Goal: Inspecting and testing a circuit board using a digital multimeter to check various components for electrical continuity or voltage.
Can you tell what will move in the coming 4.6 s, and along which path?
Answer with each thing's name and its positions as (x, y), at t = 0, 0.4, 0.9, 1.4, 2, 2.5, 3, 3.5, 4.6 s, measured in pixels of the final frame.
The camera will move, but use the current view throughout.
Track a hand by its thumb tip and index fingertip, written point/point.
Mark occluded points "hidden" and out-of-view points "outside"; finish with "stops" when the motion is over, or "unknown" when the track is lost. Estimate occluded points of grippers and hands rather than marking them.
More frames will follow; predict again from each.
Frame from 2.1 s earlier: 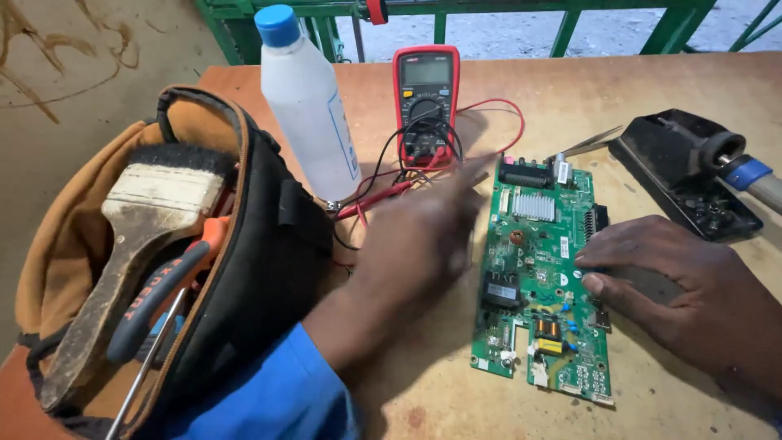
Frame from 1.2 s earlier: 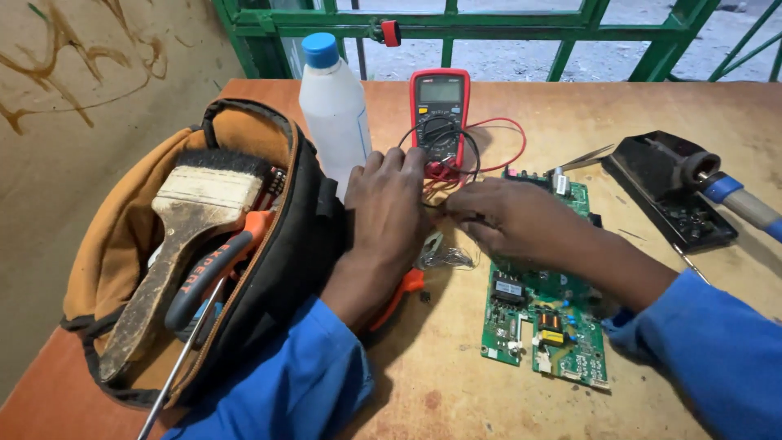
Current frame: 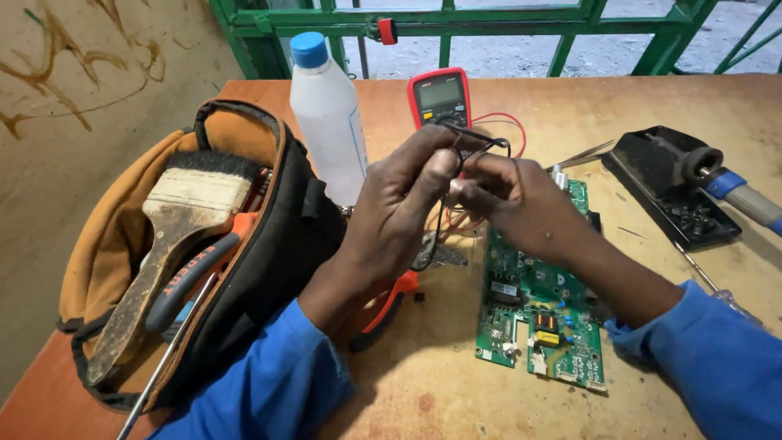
red multimeter probe: (457, 181) (439, 141) (409, 129) (418, 168) (431, 186) (553, 273) (484, 258) (502, 291) (517, 279)
black multimeter probe: (470, 165) (479, 161) (637, 127) (606, 145) (665, 223) (661, 258) (645, 271) (617, 280) (600, 253)
left hand: (452, 155)/(482, 147) (444, 156)/(459, 145) (423, 140)/(428, 128) (421, 134)/(414, 132) (487, 226)/(434, 129) (553, 309)/(545, 220) (530, 263)/(531, 259) (531, 300)/(534, 301) (534, 294)/(537, 294)
right hand: (447, 186)/(441, 186) (499, 133)/(490, 143) (619, 51)/(601, 73) (617, 72)/(598, 109) (634, 234)/(620, 241) (622, 266)/(614, 254) (615, 265)/(576, 276) (583, 280)/(568, 292) (571, 246)/(576, 279)

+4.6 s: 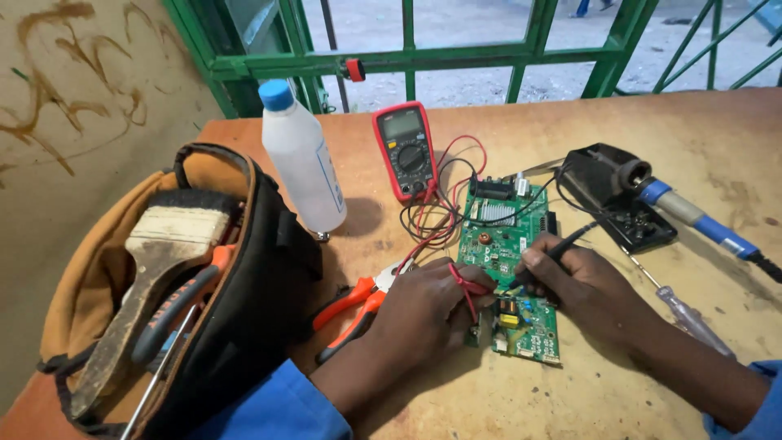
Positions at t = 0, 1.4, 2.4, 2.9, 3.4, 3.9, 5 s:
red multimeter probe: (472, 285) (462, 259) (461, 261) (460, 261) (464, 272) (468, 273) (471, 271)
black multimeter probe: (549, 258) (542, 240) (535, 232) (541, 224) hidden hidden hidden
left hand: (488, 298)/(492, 298) (490, 286)/(488, 272) (482, 289)/(489, 270) (475, 275)/(481, 271) (464, 298)/(483, 278) (478, 292)/(485, 284) (485, 289)/(484, 286)
right hand: (523, 253)/(531, 284) (510, 250)/(515, 273) (506, 241)/(517, 271) (504, 227)/(536, 265) (388, 138)/(427, 105) (390, 142)/(401, 130) (536, 169)/(497, 168)

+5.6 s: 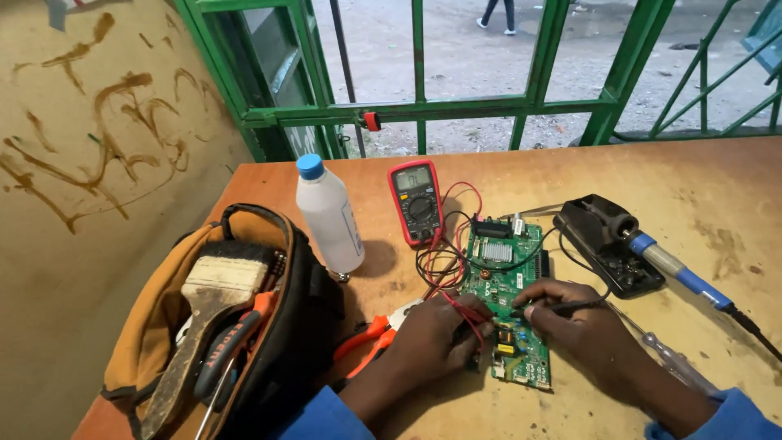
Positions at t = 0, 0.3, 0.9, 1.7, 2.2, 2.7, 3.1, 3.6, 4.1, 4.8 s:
red multimeter probe: (468, 313) (469, 313) (470, 310) (467, 304) (473, 297) (475, 299) (475, 298) (466, 297) (472, 301) (473, 300)
black multimeter probe: (565, 307) (560, 311) (559, 310) (563, 308) (560, 315) (534, 290) (530, 282) (540, 285) (537, 288) (536, 282)
left hand: (480, 329)/(489, 324) (477, 332)/(487, 320) (485, 326)/(488, 319) (495, 324)/(494, 315) (497, 316)/(486, 330) (492, 316)/(485, 330) (487, 320)/(486, 329) (489, 314)/(488, 316) stops
right hand: (525, 310)/(516, 317) (521, 317)/(517, 325) (524, 314)/(519, 326) (525, 319)/(513, 322) (521, 320)/(517, 326) (508, 305)/(509, 318) (503, 298)/(511, 315) (506, 291)/(525, 333) (511, 290)/(516, 323) (511, 290)/(511, 316)

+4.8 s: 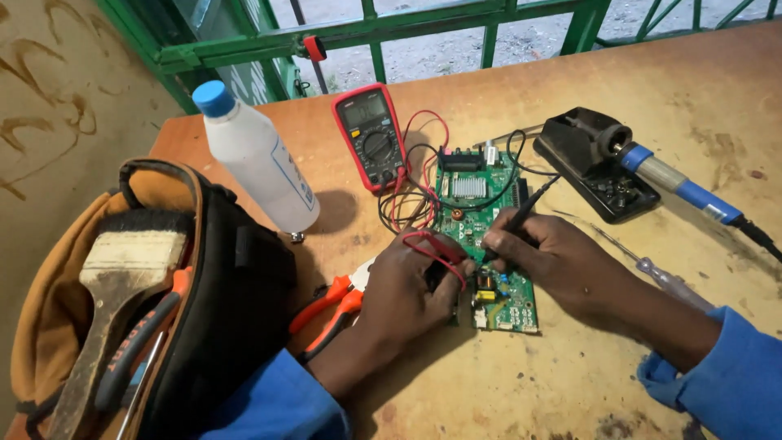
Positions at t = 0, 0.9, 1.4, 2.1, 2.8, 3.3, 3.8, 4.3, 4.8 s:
right hand: (489, 233)/(491, 262) (492, 231)/(505, 264) (495, 235)/(505, 270) (496, 234)/(502, 266) stops

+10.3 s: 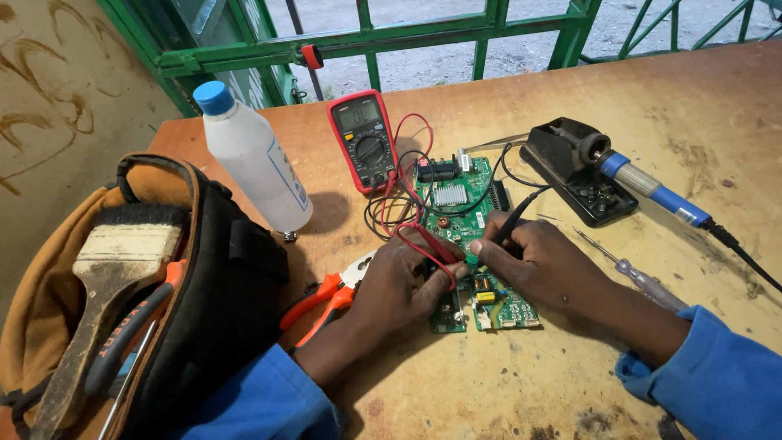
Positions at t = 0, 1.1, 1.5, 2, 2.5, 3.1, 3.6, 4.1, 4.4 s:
red multimeter probe: (436, 246) (437, 245) (436, 245) (437, 244) (437, 245) (438, 243) (433, 292) (437, 237) (436, 243)
black multimeter probe: (508, 225) (509, 225) (508, 224) (508, 225) (508, 226) (509, 222) (517, 256) (491, 210) (490, 224)
left hand: (464, 269)/(460, 262) (462, 269)/(461, 263) (463, 268)/(462, 261) (464, 269)/(462, 260) (466, 270)/(463, 261) (462, 264)/(461, 255) (454, 313)/(461, 303) (459, 264)/(464, 255) (461, 271)/(464, 265)
right hand: (481, 237)/(489, 263) (481, 241)/(493, 265) (480, 240)/(491, 264) (479, 240)/(492, 267) (480, 238)/(490, 264) (476, 238)/(488, 265) (475, 272)/(503, 296) (469, 240)/(484, 262) (460, 244)/(479, 265)

